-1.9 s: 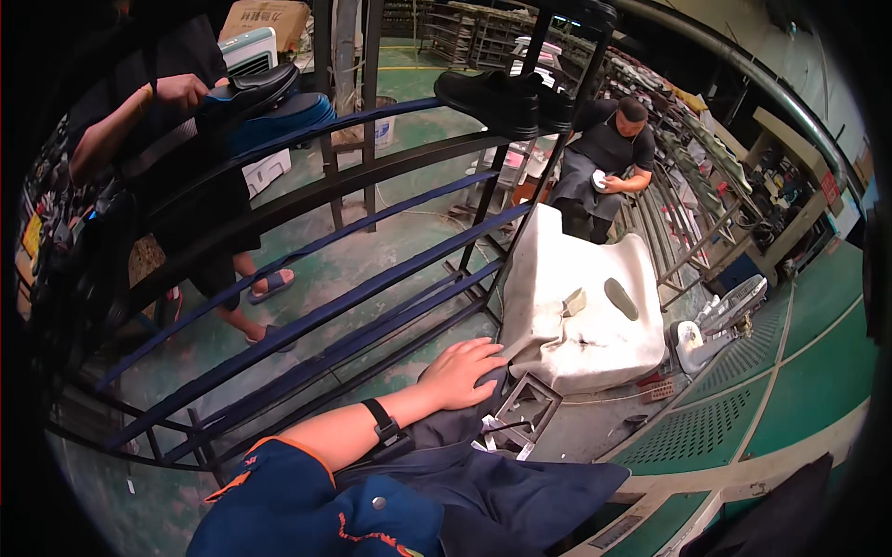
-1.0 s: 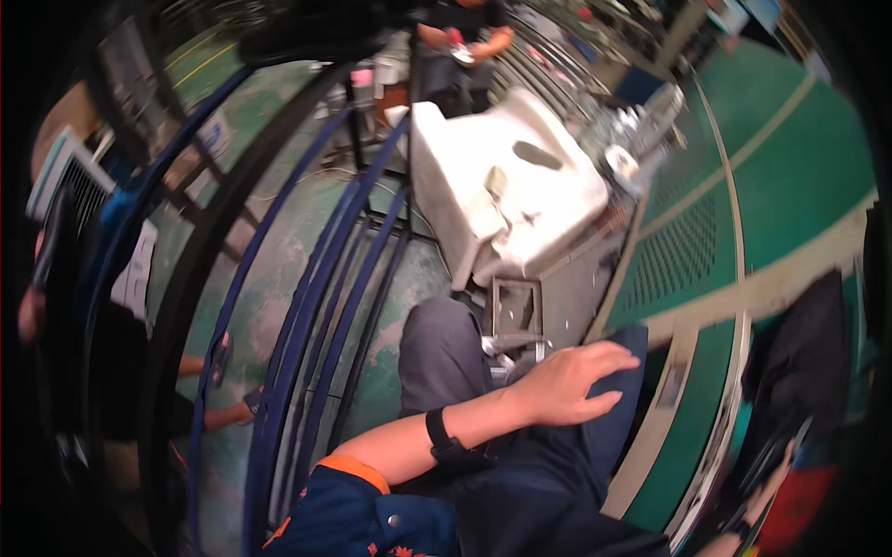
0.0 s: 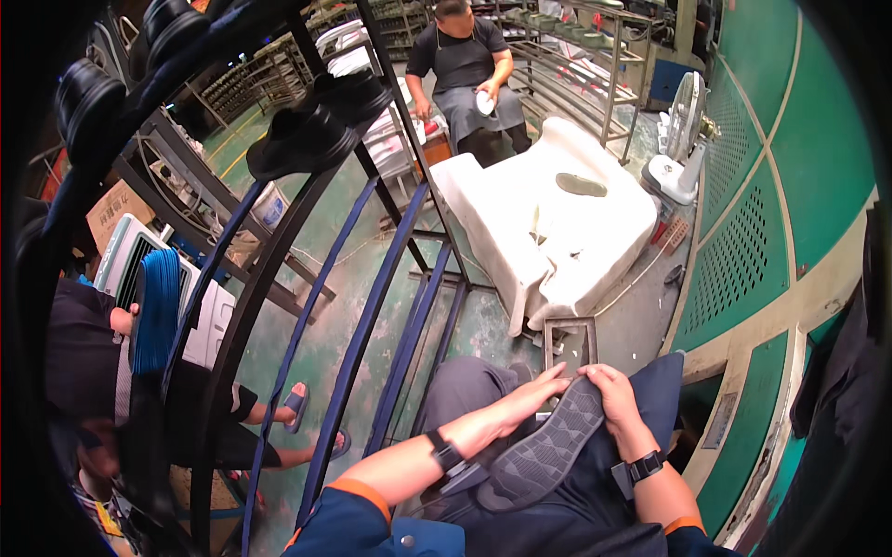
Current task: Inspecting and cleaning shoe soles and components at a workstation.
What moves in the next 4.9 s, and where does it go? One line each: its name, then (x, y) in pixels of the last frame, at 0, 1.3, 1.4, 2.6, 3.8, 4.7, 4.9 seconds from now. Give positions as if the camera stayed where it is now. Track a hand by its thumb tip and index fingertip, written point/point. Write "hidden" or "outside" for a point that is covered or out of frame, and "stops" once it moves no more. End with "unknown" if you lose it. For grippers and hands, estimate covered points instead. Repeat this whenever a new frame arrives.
black slip-on shoe: (546, 446) (558, 446) (557, 445) (539, 460) (576, 410) (565, 447) (604, 450)
left hand: (565, 386)/(561, 372) (572, 384)/(575, 378) (572, 383)/(575, 378) (574, 371)/(583, 382) (536, 387)/(581, 397) (540, 487)/(540, 430) (556, 508)/(573, 427)
right hand: (593, 373)/(583, 373) (607, 369)/(595, 379) (607, 370)/(594, 379) (577, 385)/(562, 390) (632, 350)/(607, 348) (612, 378)/(596, 372) (618, 382)/(597, 380)

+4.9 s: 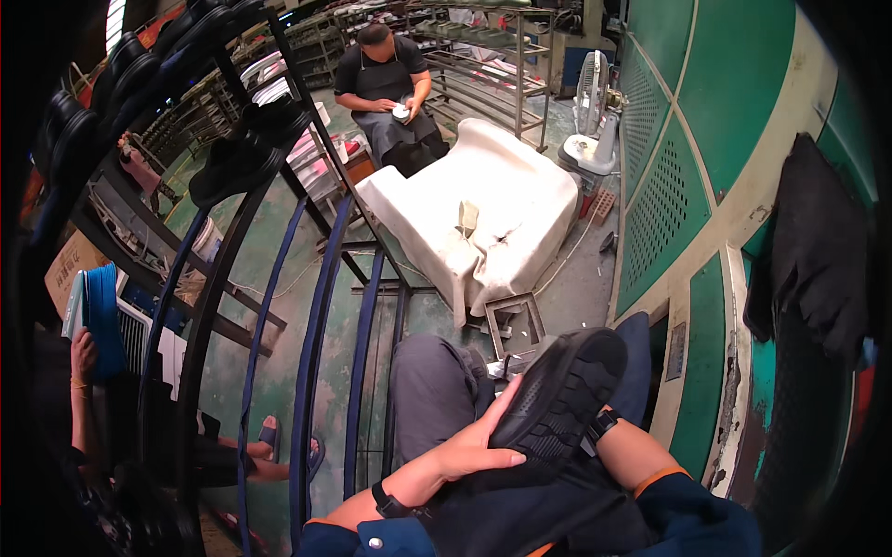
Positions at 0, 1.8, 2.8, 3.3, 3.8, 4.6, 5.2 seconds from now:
black slip-on shoe: (560, 400) hidden (209, 217) stops
black slip-on shoe: hidden hidden (806, 291) (815, 324) (767, 374) (514, 409) (514, 398)
right hand: (564, 342)/(544, 345) (856, 302)/(850, 294) (772, 203)/(788, 199) (816, 322)/(835, 293) (868, 293)/(834, 245) (542, 332)/(535, 331) (549, 329)/(536, 331)

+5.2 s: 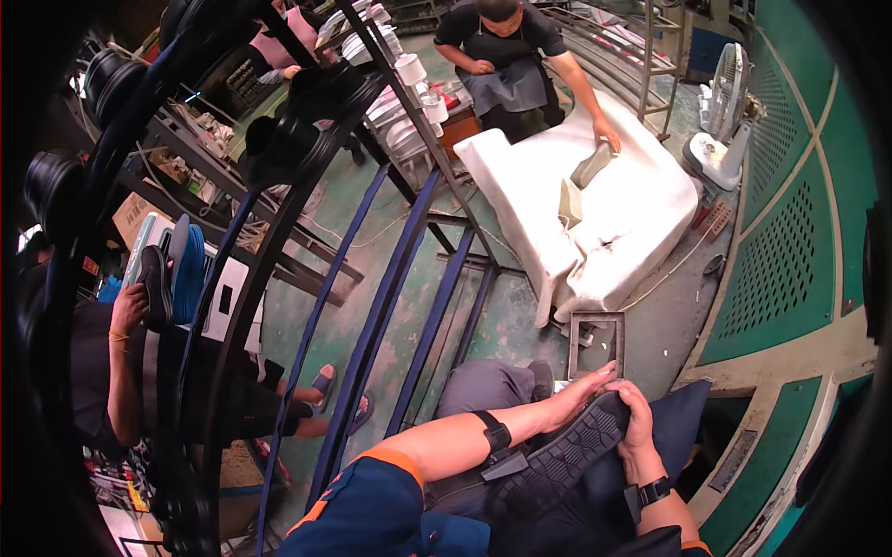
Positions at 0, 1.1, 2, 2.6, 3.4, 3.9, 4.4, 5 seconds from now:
black slip-on shoe: (560, 454) (531, 481) (575, 437) (538, 481) (435, 392) (460, 438) (212, 265) hidden
olive green shoe last: hidden hidden hidden hidden (596, 367) hidden hidden (531, 157)
left hand: (602, 371)/(614, 367) (581, 403)/(598, 411) (527, 418)/(573, 413) (473, 489)/(535, 476) (409, 520)/(433, 441) (441, 514)/(429, 482) (226, 314)/(210, 306) (507, 399)/(511, 372)
right hand: (624, 395)/(610, 390) (583, 416)/(570, 409) (648, 365)/(624, 356) (654, 381)/(617, 364) (641, 408)/(583, 399) (472, 439)/(434, 407) (431, 457)/(415, 415) unknown

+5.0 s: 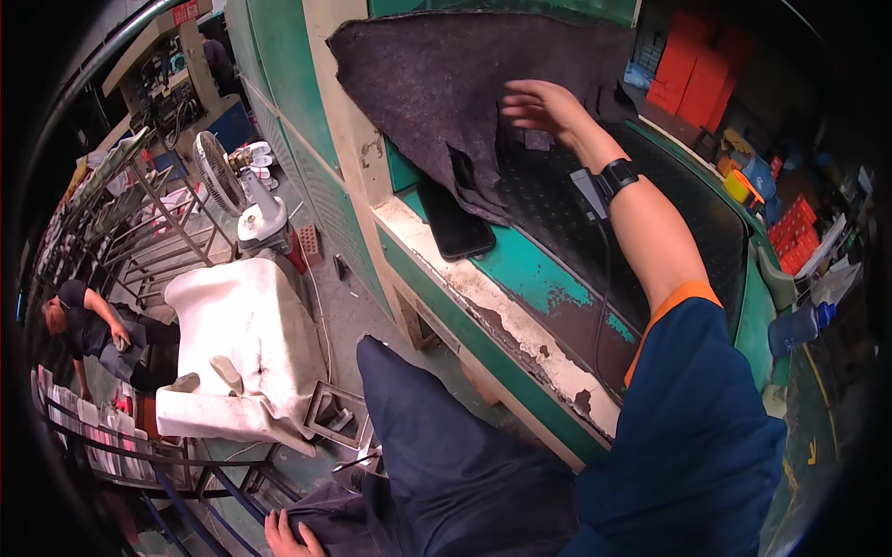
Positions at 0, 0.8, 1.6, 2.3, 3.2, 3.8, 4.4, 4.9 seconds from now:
black slip-on shoe: hidden hidden hidden (573, 161) (595, 215) (380, 486) (389, 487) (382, 500)
left hand: (302, 523)/(282, 511) (306, 510)/(291, 501) (304, 515)/(291, 507) (291, 515)/(279, 507) (380, 485)/(353, 429) (353, 513)/(355, 486) (325, 452)/(347, 440) (304, 454)/(327, 437)
right hand: (521, 89)/(512, 92) (586, 123)/(584, 123) (560, 148)/(577, 124) (552, 132)/(573, 131) (635, 179)/(592, 176) (348, 405)/(345, 421) (336, 417)/(336, 431) (315, 447)/(314, 458)

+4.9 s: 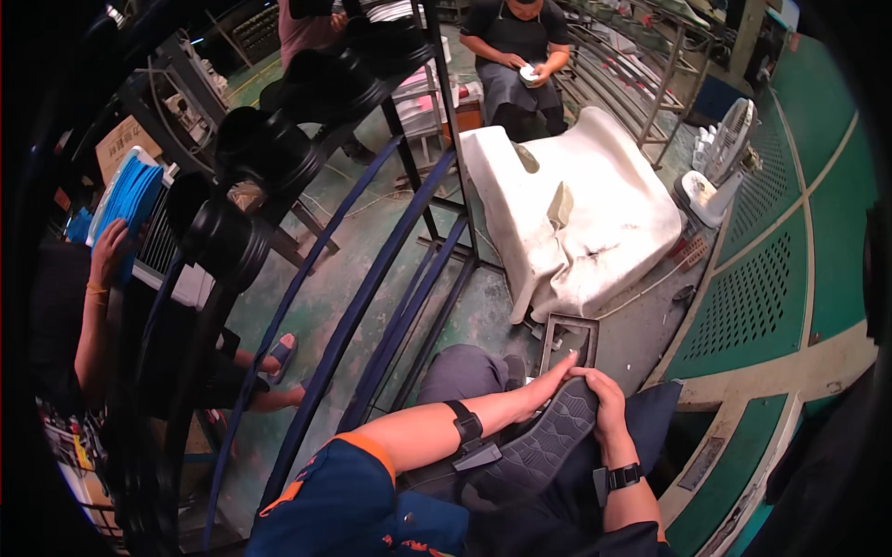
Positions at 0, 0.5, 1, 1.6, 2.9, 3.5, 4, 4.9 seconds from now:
black slip-on shoe: (537, 446) (523, 467) (534, 466) (548, 457) (563, 475) (622, 488) (526, 457) (146, 328)
olive green shoe last: hidden hidden hidden hidden hidden (607, 400) (580, 202) (580, 202)
left hand: (571, 357)/(585, 371) (569, 379)/(579, 388) (567, 381)/(579, 391) (574, 374)/(601, 375) (509, 474)/(565, 439) (529, 553)/(598, 452) (430, 522)/(439, 439) (269, 370)/(207, 352)
right hand: (593, 377)/(575, 373) (576, 391)/(562, 384) (575, 400)/(564, 390) (631, 370)/(602, 368) (654, 372)/(627, 356) (608, 458)/(604, 441) (561, 350)/(531, 352) (580, 422)/(570, 389)

